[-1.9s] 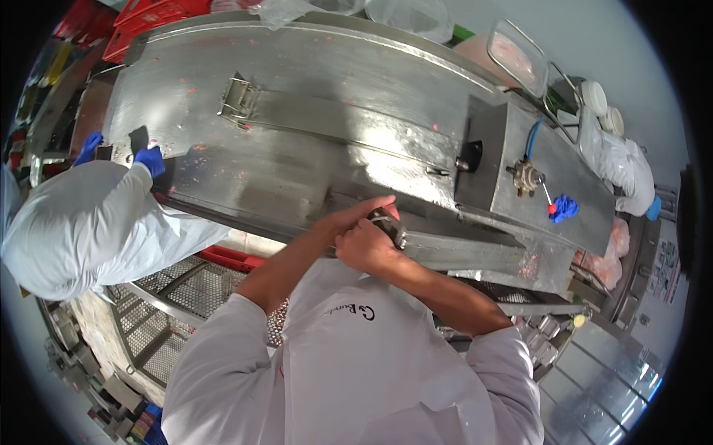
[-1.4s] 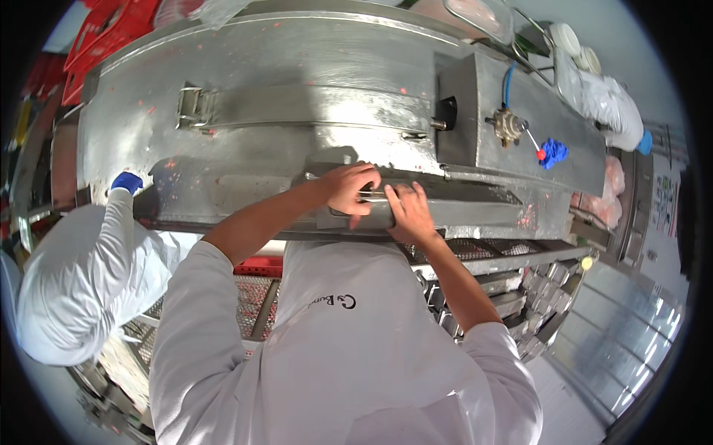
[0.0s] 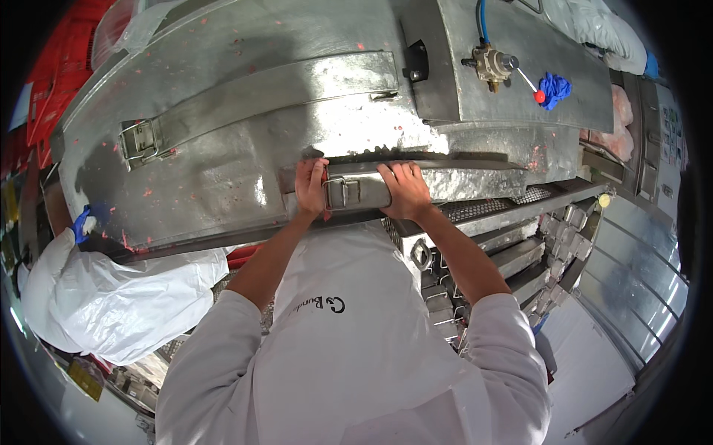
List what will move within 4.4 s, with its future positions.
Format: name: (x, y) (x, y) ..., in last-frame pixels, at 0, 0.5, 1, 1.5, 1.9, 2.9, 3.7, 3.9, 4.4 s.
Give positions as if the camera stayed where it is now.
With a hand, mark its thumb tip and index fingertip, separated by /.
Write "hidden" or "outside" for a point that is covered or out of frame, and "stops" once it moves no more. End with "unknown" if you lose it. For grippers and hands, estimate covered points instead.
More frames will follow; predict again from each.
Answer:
long stainless steel ham mold: (429, 184) (371, 167) (306, 159) (266, 158) (270, 154) (266, 160) (297, 160) (304, 159) (305, 154)
left hand: (318, 161)/(326, 165) (261, 185)/(240, 176) (222, 235)/(210, 232) (196, 232)/(189, 229) (211, 248)/(207, 246) (184, 190)/(177, 181) (181, 156)/(193, 154) (180, 170)/(187, 161) (180, 237)/(179, 234)
right hand: (385, 203)/(382, 166) (324, 193)/(321, 142) (343, 185)/(329, 139) (302, 183)/(280, 145) (316, 187)/(291, 145) (295, 185)/(263, 152) (414, 152)/(431, 159) (441, 149)/(440, 166) (432, 151)/(431, 169)

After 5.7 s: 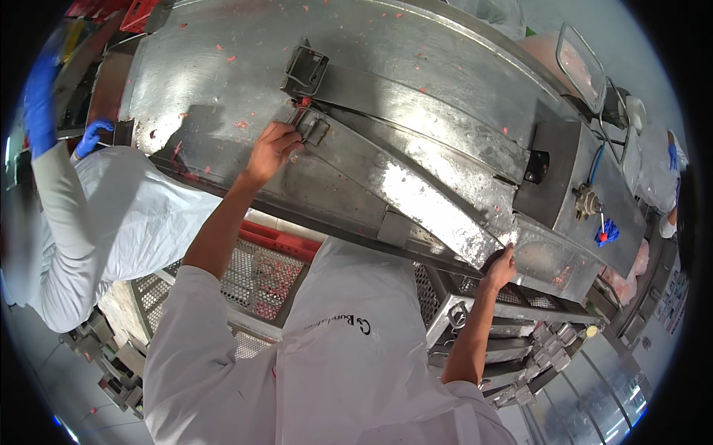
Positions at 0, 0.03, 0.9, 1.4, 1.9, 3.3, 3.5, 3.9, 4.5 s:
long stainless steel ham mold: (407, 187) (407, 186) (341, 174) (396, 184) (401, 176) (419, 162) (426, 165) (423, 166) (415, 159)
left hand: (298, 144)/(299, 137) (298, 144)/(299, 137) (246, 156)/(228, 148) (336, 238)/(346, 234) (394, 256)/(396, 251) (363, 171)/(352, 156) (367, 171)/(359, 156) (366, 162)/(355, 156) (367, 157)/(349, 151)
right hand: (512, 243)/(499, 253) (514, 244)/(500, 254) (467, 196)/(460, 206) (508, 238)/(499, 238) (499, 232)/(491, 241) (521, 211)/(514, 222) stops

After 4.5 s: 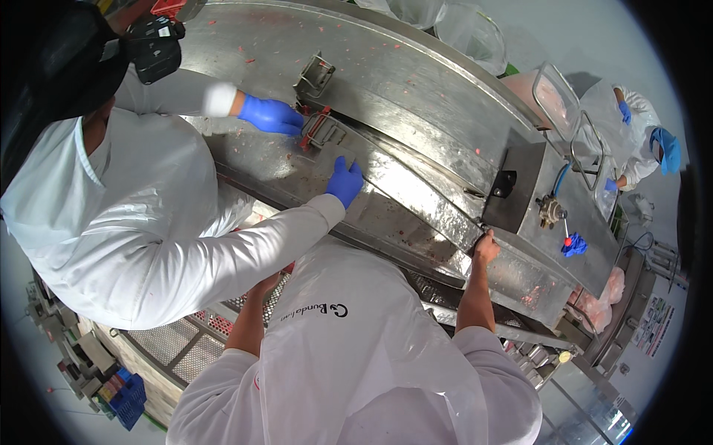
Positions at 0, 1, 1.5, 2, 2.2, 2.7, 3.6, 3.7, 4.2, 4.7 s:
long stainless steel ham mold: (399, 178) (403, 183) (402, 181) (401, 182) (398, 182) (417, 206) (436, 206) stops
long stainless steel ham mold: (407, 128) (407, 128) (407, 128) (407, 128) (407, 128) (407, 128) (335, 109) (326, 127) (255, 310) (199, 265)
left hand: (359, 162)/(344, 156) (332, 183)/(330, 178) (282, 262)/(277, 259) (284, 255)/(283, 252) (301, 201)/(299, 193) (318, 154)/(315, 146) (234, 90)/(228, 99) (221, 167)/(226, 177) (256, 352)/(228, 349) (219, 289)/(210, 295)
right hand: (490, 233)/(483, 243) (490, 234)/(482, 245) (490, 234)/(482, 244) (489, 238)/(483, 247) (490, 233)/(485, 241) (505, 260)/(497, 271) (370, 140)/(375, 88) (364, 151)/(356, 101) (262, 328)/(238, 323) (187, 281)/(171, 276)

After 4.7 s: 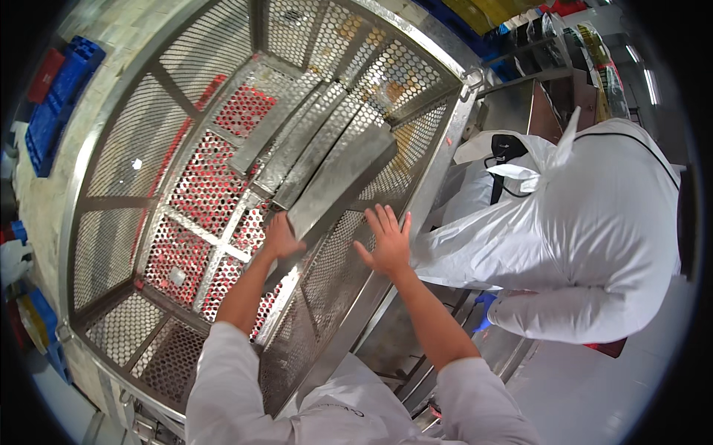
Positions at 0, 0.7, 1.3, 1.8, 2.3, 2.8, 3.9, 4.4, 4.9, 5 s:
long stainless steel ham mold: (397, 427) (397, 427) (397, 427) (387, 427) (395, 441) (427, 424) (451, 410) (441, 421) (450, 430) (450, 430)
long stainless steel ham mold: (329, 195) (359, 169) hidden hidden hidden hidden hidden hidden hidden hidden
left hand: (303, 244)/(284, 213) (353, 180)/(342, 166) (443, 404)/(447, 399) (445, 382)/(432, 382) (460, 421)/(464, 416) (470, 383)/(472, 379) (491, 370)/(492, 366) (469, 395)/(471, 393) outside outside
right hand: (358, 246)/(370, 214) (353, 258)/(362, 234) (382, 401)/(382, 396) outside outside outside outside outside outside outside

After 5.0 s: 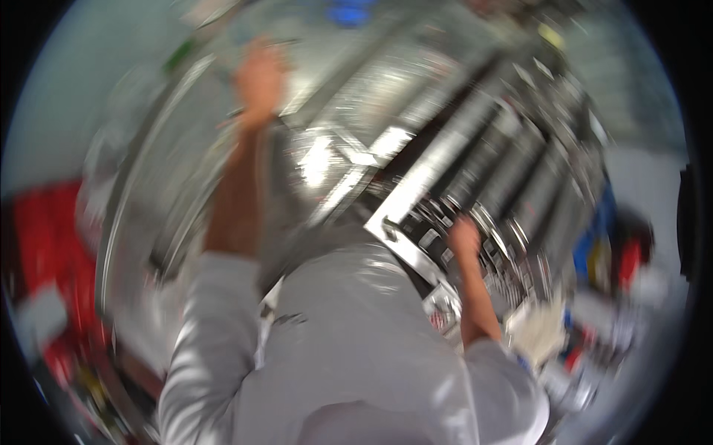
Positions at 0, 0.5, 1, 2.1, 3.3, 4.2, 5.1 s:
long stainless steel ham mold: (195, 211) (195, 211) (195, 211) (195, 211) (195, 211) (195, 211) (166, 251)
long stainless steel ham mold: (507, 172) (501, 182) hidden (235, 212) (263, 134) (302, 149) (307, 200)
valve lever with red knob: hidden (282, 48) (318, 31) (289, 42) stops
left hand: (287, 55)/(276, 42) (300, 50)/(290, 38) (338, 42)/(339, 31) (246, 176)/(266, 177) (275, 129)/(288, 133) (250, 200)/(263, 220) (132, 294)/(128, 289)
right hand: (447, 229)/(454, 224) (477, 203)/(472, 210) unknown

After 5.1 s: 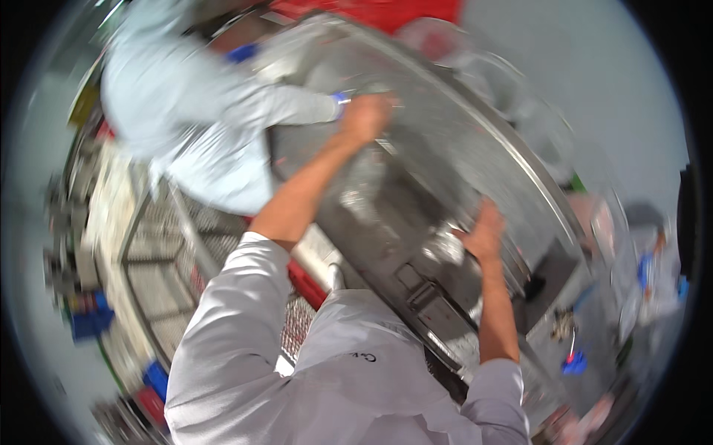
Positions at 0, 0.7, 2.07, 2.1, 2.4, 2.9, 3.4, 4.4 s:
long stainless steel ham mold: (429, 184) (230, 322) (202, 263) (203, 262) (198, 278) hidden hidden hidden
long stainless steel ham mold: (459, 339) hidden hidden hidden hidden hidden (474, 345) (473, 220)
left hand: (379, 113)/(382, 106) (244, 338)/(221, 321) (210, 283)/(216, 289) (212, 283)/(217, 289) (219, 293)/(221, 293) (249, 304)/(246, 300) (414, 275)/(407, 275) (423, 181)/(414, 162)
right hand: (453, 232)/(482, 196) (252, 322)/(230, 317) (199, 254)/(196, 244) (199, 254)/(196, 245) (202, 258)/(197, 249) (292, 302)/(291, 288) (515, 378)/(523, 380) (524, 274)/(530, 280)

